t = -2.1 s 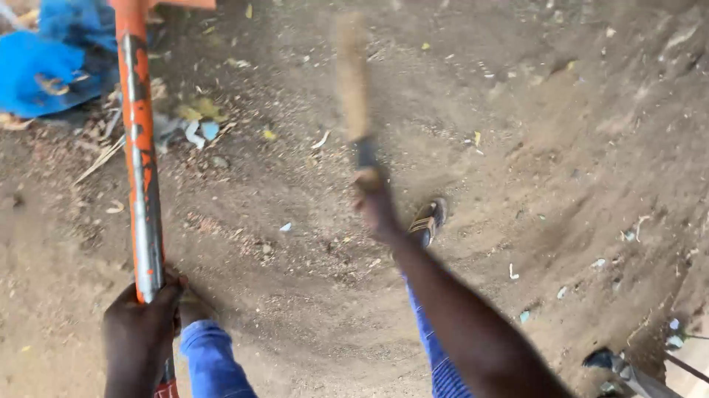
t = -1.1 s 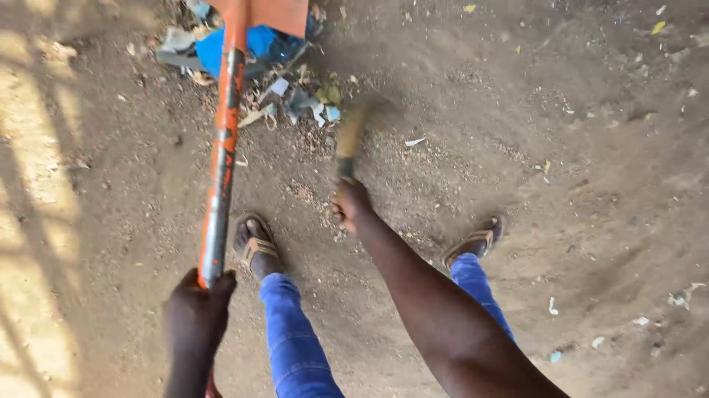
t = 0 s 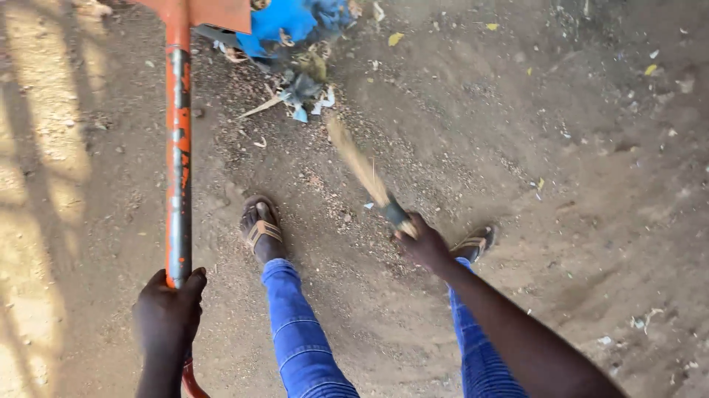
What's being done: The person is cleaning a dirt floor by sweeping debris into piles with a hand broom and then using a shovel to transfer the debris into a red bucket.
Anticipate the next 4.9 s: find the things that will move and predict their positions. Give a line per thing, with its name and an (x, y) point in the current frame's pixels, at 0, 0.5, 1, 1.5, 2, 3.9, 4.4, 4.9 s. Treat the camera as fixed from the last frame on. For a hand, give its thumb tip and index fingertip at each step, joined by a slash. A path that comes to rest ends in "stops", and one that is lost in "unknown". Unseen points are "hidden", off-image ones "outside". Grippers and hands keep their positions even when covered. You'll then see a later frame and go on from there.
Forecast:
orange shovel: (178, 155) (198, 139) (200, 141) (170, 129) (220, 145) hidden hidden outside
straw hand broom: (368, 177) (371, 156) (345, 98) (275, 94) (374, 126) outside outside outside
pile of blue plastic scraps and litter: (290, 39) (290, 39) (295, 57) (309, 23) (309, 23) hidden hidden hidden
left hand: (200, 274)/(194, 298) (212, 233)/(201, 239) (211, 241)/(200, 244) (186, 231)/(178, 237) (218, 328)/(202, 335) unknown
right hand: (399, 235)/(404, 217) (425, 159)/(421, 145) (391, 130)/(395, 111) (323, 127)/(325, 111) (417, 210)/(418, 197) outside outside outside

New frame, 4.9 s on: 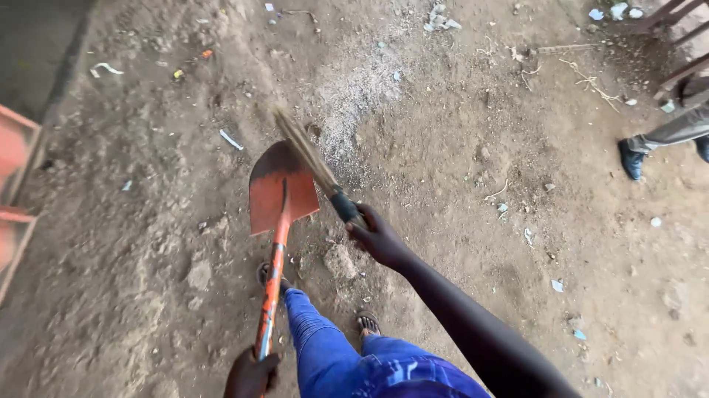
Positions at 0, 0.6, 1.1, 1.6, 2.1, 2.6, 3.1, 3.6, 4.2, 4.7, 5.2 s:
orange shovel: (274, 282) (278, 178) (283, 176) (288, 174) (292, 172) (293, 178) (295, 183) (292, 179) (275, 177) (257, 186) (238, 192)
straw hand broom: (318, 171) (351, 184) (359, 178) (367, 173) (326, 196) (350, 188) (332, 185) (361, 147) (329, 171) (328, 165) (322, 150)
left hand: (277, 355)/(274, 360) (278, 210)/(276, 215) unknown
right hand: (348, 226)/(347, 209) (371, 210)/(373, 207) (384, 177)/(389, 188) (376, 193)/(385, 193) (347, 210)/(351, 207) (365, 198)/(371, 200) (345, 201)/(351, 202) (374, 170)/(378, 164) (346, 188)/(349, 184) (349, 182)/(341, 176) (326, 177)/(332, 178)

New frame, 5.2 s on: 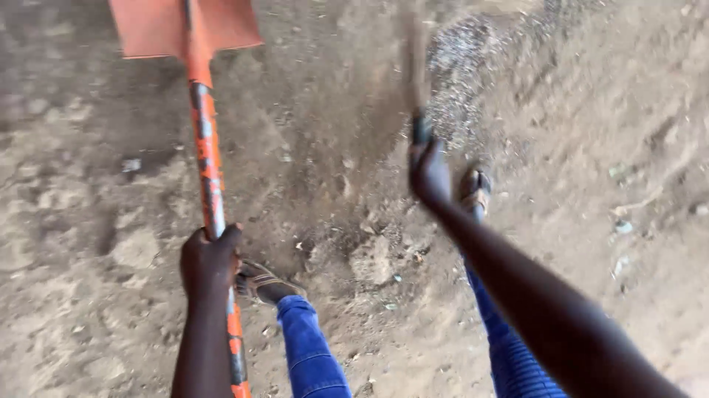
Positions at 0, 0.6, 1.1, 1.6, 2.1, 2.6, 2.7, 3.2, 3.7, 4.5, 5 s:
orange shovel: (207, 155) (83, 200) (3, 207) (18, 139) outside outside outside outside outside outside outside
straw hand broom: (418, 77) (250, 95) (249, 68) (294, 18) outside outside outside outside outside outside outside
left hand: (237, 228)/(232, 246) (124, 278)/(126, 283) (50, 293)/(69, 292) (75, 218)/(93, 244) (44, 147)/(47, 180) outside outside outside outside outside outside
right hand: (404, 150)/(413, 148) (297, 142)/(304, 141) (284, 133)/(296, 139) (342, 72)/(349, 82) outside (395, 9)/(413, 17) (324, 29)/(345, 38) outside outside outside outside

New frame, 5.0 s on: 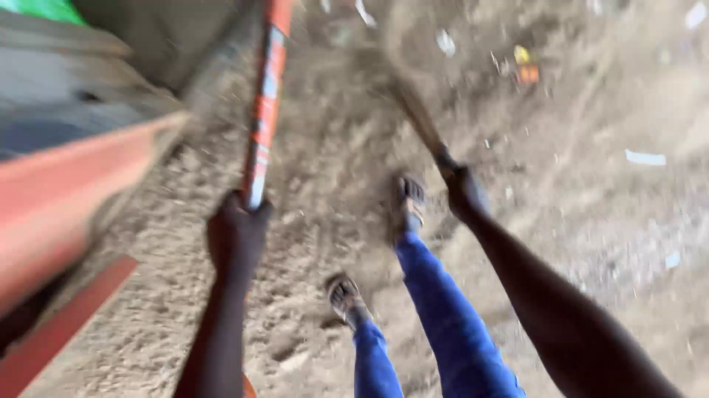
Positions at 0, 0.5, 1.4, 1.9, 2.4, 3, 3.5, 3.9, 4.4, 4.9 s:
orange shovel: (266, 111) (291, 84) (349, 83) (408, 55) (424, 53) (425, 107) (490, 58) (582, 13) outside outside
straw hand broom: (423, 124) (371, 70) (511, 111) (552, 114) (607, 125) (595, 166) (576, 185) (557, 201) (513, 117) outside
left hand: (262, 200)/(252, 206) (270, 172)/(252, 175) (296, 173)/(275, 175) (355, 142)/(336, 141) (380, 138)/(357, 140) (387, 176)/(369, 173) (444, 118)/(422, 110) (570, 36)/(516, 70) (451, 74)/(431, 70) outside
right hand: (447, 171)/(453, 175) (413, 108)/(413, 110) (517, 151)/(493, 169) (551, 163)/(551, 168) (629, 151)/(600, 175) (592, 204)/(588, 184) (564, 241)/(564, 231) (550, 246)/(544, 225) (496, 191)/(506, 161) (477, 44)/(468, 31)

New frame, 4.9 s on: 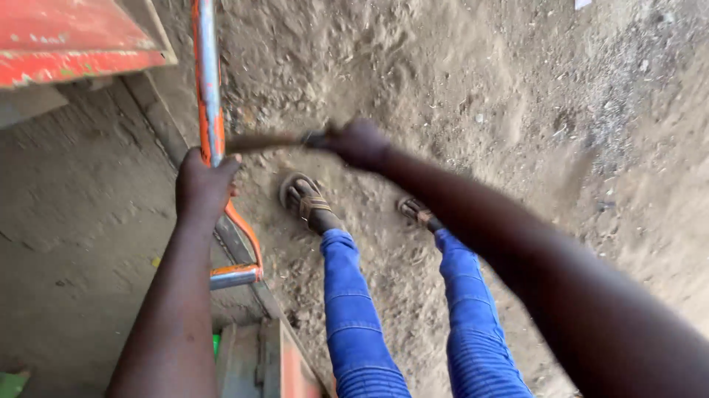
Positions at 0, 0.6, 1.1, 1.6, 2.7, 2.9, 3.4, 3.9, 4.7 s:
orange shovel: (206, 55) (282, 10) outside outside outside outside outside outside outside
straw hand broom: (277, 142) (388, 82) (440, 66) (630, 89) (535, 60) (485, 31) outside outside outside
left hand: (237, 160)/(222, 159) (335, 113)/(324, 129) (369, 115)/(359, 115) (454, 74)/(442, 76) (492, 112)/(477, 123) (479, 93)/(465, 107) (346, 34)/(330, 56) (204, 0)/(194, 26) outside
right hand: (340, 150)/(325, 148) (438, 126)/(423, 106) (457, 141)/(453, 114) (585, 129)/(580, 118) (549, 124)/(555, 107) (494, 98)/(487, 101) (516, 36)/(517, 40) outside outside

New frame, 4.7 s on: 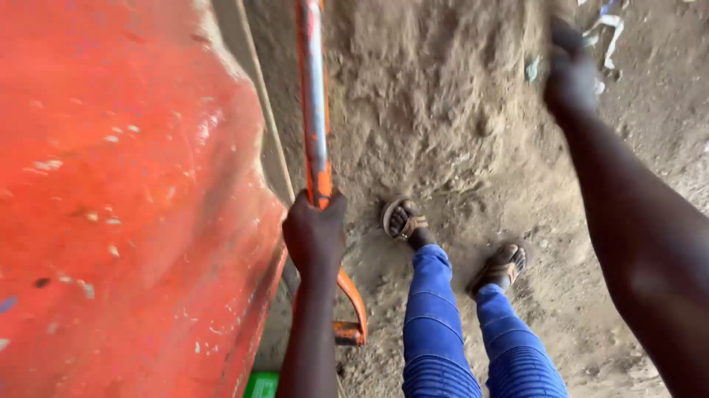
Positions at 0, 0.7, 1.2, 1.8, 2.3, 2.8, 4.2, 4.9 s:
orange shovel: (312, 77) (320, 99) (331, 85) (324, 102) (348, 69) (380, 51) outside outside
straw hand broom: (561, 17) (452, 69) (547, 87) (476, 152) (510, 139) (562, 116) outside outside
left hand: (321, 202)/(317, 208) (347, 228)/(339, 242) (355, 228)/(348, 237) (351, 226)/(341, 236) (389, 205)/(386, 228) (431, 189)/(419, 202) outside outside
right hand: (496, 92)/(496, 79) (490, 134)/(489, 118) (532, 154)/(528, 126) (519, 187)/(508, 175) (540, 205)/(536, 175) (599, 170)/(584, 146) outside outside

